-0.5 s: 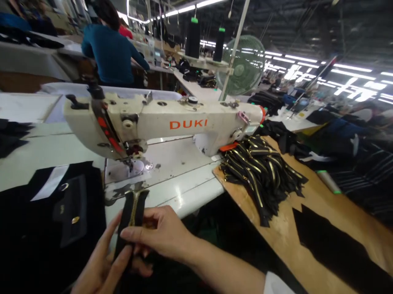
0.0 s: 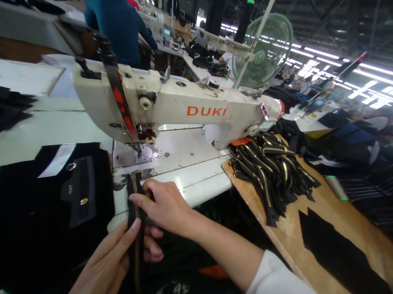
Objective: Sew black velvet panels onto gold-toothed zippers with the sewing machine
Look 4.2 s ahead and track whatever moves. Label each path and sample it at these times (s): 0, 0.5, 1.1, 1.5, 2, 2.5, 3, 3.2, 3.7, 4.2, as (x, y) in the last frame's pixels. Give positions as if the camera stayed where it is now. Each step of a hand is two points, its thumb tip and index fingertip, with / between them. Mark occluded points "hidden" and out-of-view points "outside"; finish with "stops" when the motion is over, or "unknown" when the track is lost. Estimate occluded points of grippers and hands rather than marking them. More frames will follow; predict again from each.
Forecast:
gold-toothed black zipper: (136, 227) (150, 195) (149, 184) (151, 187) (148, 183) (149, 182) (149, 179) (150, 180) (150, 178) (151, 189)
black velvet panel with white label: (58, 212) (58, 212) (110, 201) (111, 195) (109, 193) (106, 192) (106, 185) (104, 186) (105, 186) (101, 197)
left hand: (140, 224)/(155, 221) (139, 209)/(139, 223) (123, 158)/(122, 156) (136, 184)/(142, 163) (135, 183)/(143, 160) (133, 184)/(143, 160) (131, 177)/(142, 155) (131, 179)/(141, 156) (129, 179)/(141, 155) (139, 197)/(141, 166)
right hand: (130, 198)/(145, 202) (148, 178)/(143, 178) (147, 174)/(140, 170) (148, 175)/(140, 170) (146, 173)/(139, 168) (152, 168)/(140, 160) (148, 165)/(139, 154) (154, 165)/(140, 157) (159, 166)/(142, 159) (162, 169)/(143, 161)

